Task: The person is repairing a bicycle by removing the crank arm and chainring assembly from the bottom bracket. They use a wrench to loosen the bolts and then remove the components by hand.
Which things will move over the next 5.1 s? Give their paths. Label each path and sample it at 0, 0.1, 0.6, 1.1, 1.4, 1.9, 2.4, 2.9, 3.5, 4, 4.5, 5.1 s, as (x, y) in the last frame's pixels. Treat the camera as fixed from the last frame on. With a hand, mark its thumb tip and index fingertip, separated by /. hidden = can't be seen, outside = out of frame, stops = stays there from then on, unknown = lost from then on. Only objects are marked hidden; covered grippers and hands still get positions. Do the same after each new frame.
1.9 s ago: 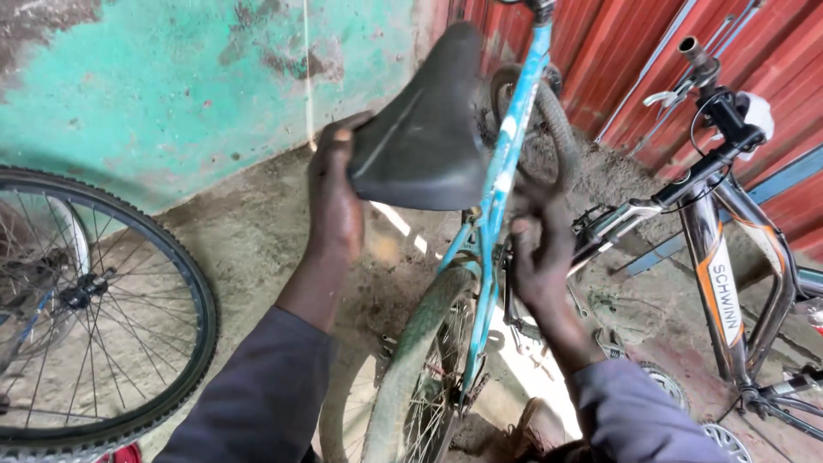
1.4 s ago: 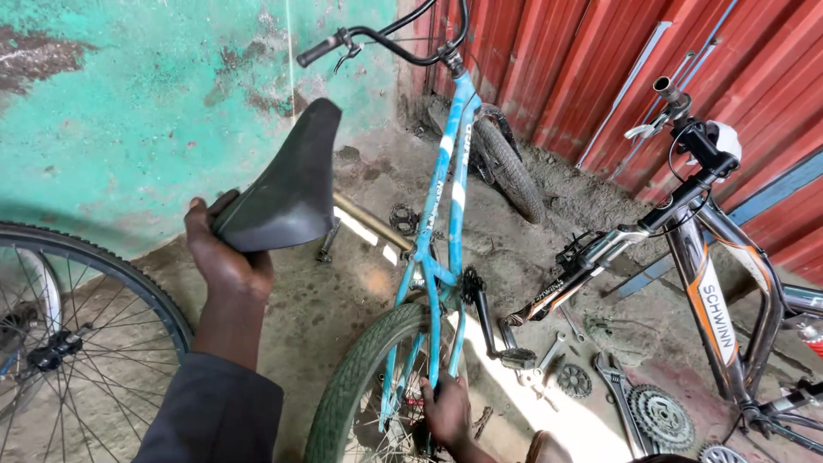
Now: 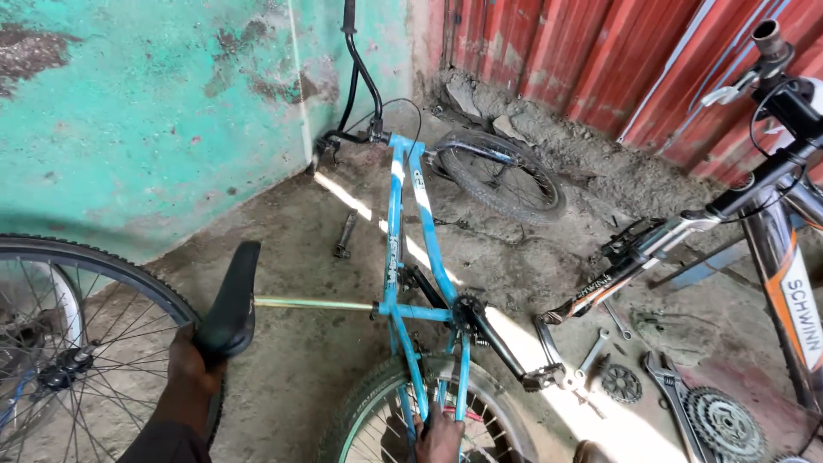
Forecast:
left hand: (189, 326)/(208, 322) (181, 328)/(199, 322) (278, 279)/(235, 283) (457, 309)/(457, 289) (449, 305)/(429, 298) (473, 303)/(447, 311) (472, 318)/(440, 310) (472, 323)/(444, 317) (450, 313)/(442, 318) stops
right hand: (418, 418)/(430, 418) (422, 420)/(429, 411) (428, 419)/(442, 403) (546, 374)/(548, 363) (499, 327)/(505, 321) (480, 338)/(474, 354) (480, 350)/(478, 365) (524, 344)/(518, 359) (512, 373)/(509, 372) (513, 386)/(508, 381) stops

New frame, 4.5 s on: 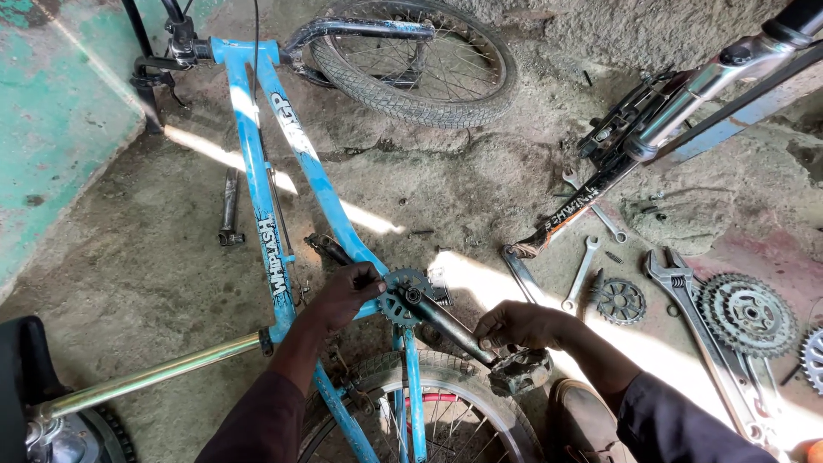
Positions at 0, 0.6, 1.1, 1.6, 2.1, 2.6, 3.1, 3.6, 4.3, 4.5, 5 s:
small dark metal bit: hidden hidden hidden hidden hidden hidden hidden (427, 288) (419, 300) (418, 300) (411, 305)
left hand: (382, 281)/(373, 289) (379, 276)/(375, 293) (381, 277)/(377, 294) (392, 284)/(391, 296) (407, 286)/(386, 304) (388, 280)/(375, 296) (368, 264)/(359, 301) (387, 290)/(375, 290) stops
right hand: (487, 348)/(478, 343) (486, 350)/(477, 342) (489, 349)/(480, 340) (511, 345)/(491, 341) (654, 308)/(658, 311) (524, 286)/(524, 283) (438, 255)/(428, 253) (426, 298)/(420, 286) (421, 309)/(418, 292) (423, 308)/(421, 290) (410, 317)/(399, 308)

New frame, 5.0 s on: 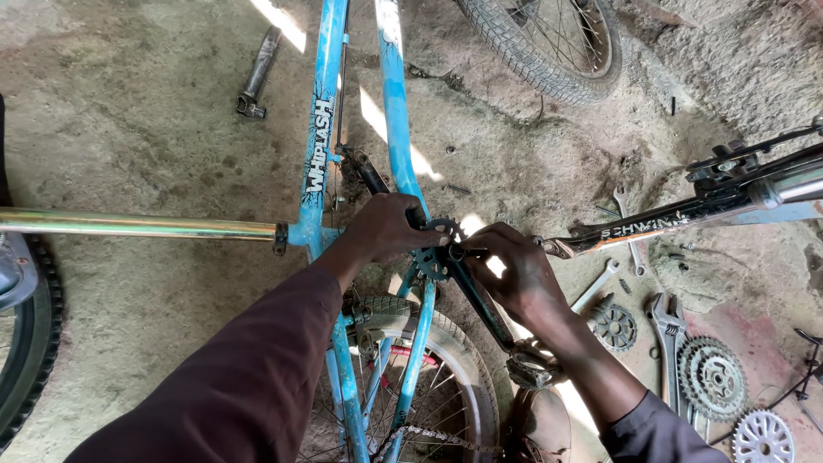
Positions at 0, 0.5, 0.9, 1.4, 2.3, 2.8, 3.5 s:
small dark metal bit: (472, 252) (466, 252) hidden hidden hidden (517, 230) (480, 234)
left hand: (443, 234)/(420, 225) (442, 234)/(419, 225) (442, 232)/(418, 226) (445, 232)/(420, 225) (443, 232)/(420, 225) (367, 183)/(372, 183) (451, 235)/(459, 223)
right hand: (465, 264)/(458, 250) (462, 262)/(454, 246) (459, 260)/(461, 244) (465, 247)/(473, 241) (461, 259)/(456, 243) (516, 245)/(518, 224) (481, 250)/(472, 232)

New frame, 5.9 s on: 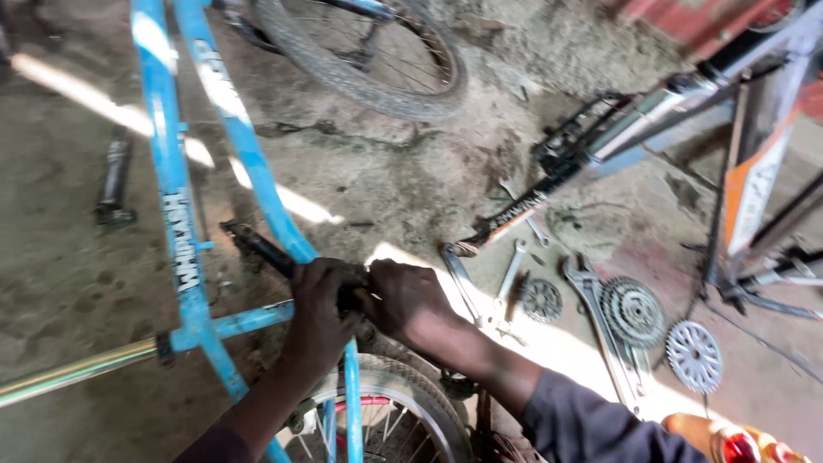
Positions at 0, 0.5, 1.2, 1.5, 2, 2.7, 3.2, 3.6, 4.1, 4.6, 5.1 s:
folding hex key multi-tool: (368, 287) (368, 287) (368, 287) (368, 287) (368, 287) (385, 274) (370, 283) (343, 299) (184, 395) (125, 430) (175, 408)
left hand: (365, 311)/(359, 283) (362, 309)/(368, 280) (365, 319)/(390, 305) (383, 321)/(388, 294) (369, 291)/(369, 286) (282, 381)/(288, 369) unknown
right hand: (361, 294)/(375, 288) (390, 284)/(387, 262) (562, 301)/(558, 313) (582, 314)/(581, 331) (420, 295)/(413, 278) (404, 310)/(397, 274) unknown

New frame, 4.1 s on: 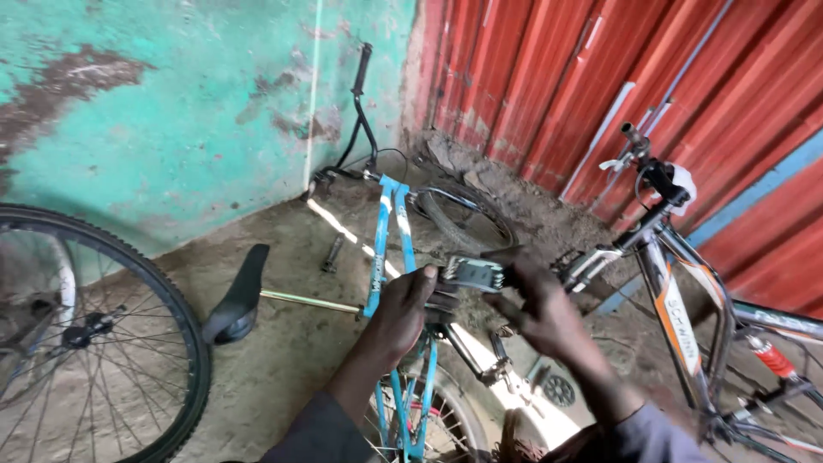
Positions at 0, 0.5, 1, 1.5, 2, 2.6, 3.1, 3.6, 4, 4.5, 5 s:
folding hex key multi-tool: (473, 274) (456, 282) (459, 286) (461, 290) (466, 309) (469, 312) (465, 311) (464, 314) (449, 301) (455, 297) (443, 309)
left hand: (438, 270)/(454, 272) (423, 262)/(440, 290) (439, 288)/(444, 278) (436, 286)/(435, 264) (442, 289)/(440, 261) (447, 289)/(437, 273) (481, 344)/(465, 297) (445, 295)/(449, 283) (433, 283)/(433, 278) (440, 286)/(446, 296) (421, 318)/(428, 299)
right hand: (484, 299)/(486, 259) (463, 308)/(452, 271) (466, 315)/(456, 276) (460, 322)/(457, 281) (466, 309)/(449, 271) (478, 290)/(449, 325) (482, 292)/(456, 309) (480, 288)/(441, 304) (461, 299)/(448, 294) (471, 283)/(462, 294) (453, 305)/(460, 311)

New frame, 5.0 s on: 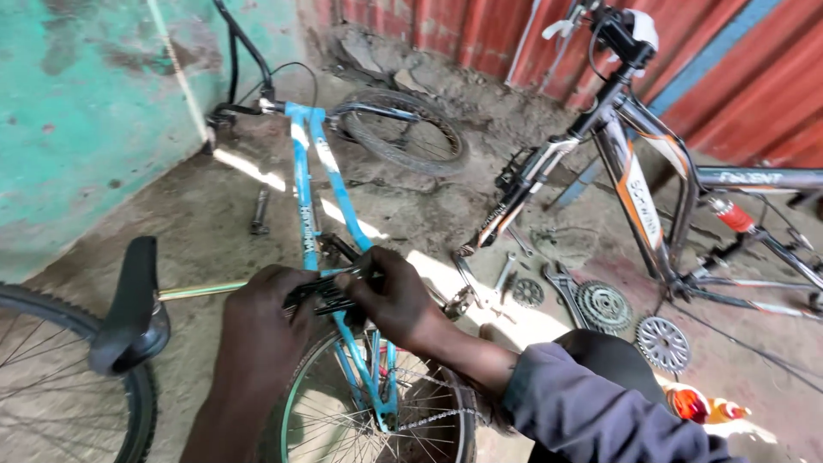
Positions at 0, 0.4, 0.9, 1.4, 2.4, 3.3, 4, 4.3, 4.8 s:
folding hex key multi-tool: (331, 291) (328, 289) (345, 279) (358, 275) (309, 276) (310, 292) (330, 285) (328, 267) (308, 273)
left hand: (308, 306)/(312, 280) (310, 304)/(304, 290) (322, 276)/(339, 275) (336, 287)/(348, 282) (268, 264)/(300, 271) (257, 273)/(304, 256) (312, 285)/(337, 313) (275, 273)/(326, 247) (194, 260)/(229, 240)
right hand: (342, 282)/(356, 285) (343, 277)/(345, 286) (360, 254)/(355, 272) (364, 245)/(364, 271) (330, 291)/(330, 297) (316, 333)/(322, 262) (332, 293)/(355, 270) (356, 253)/(348, 287) (341, 257)/(323, 304)

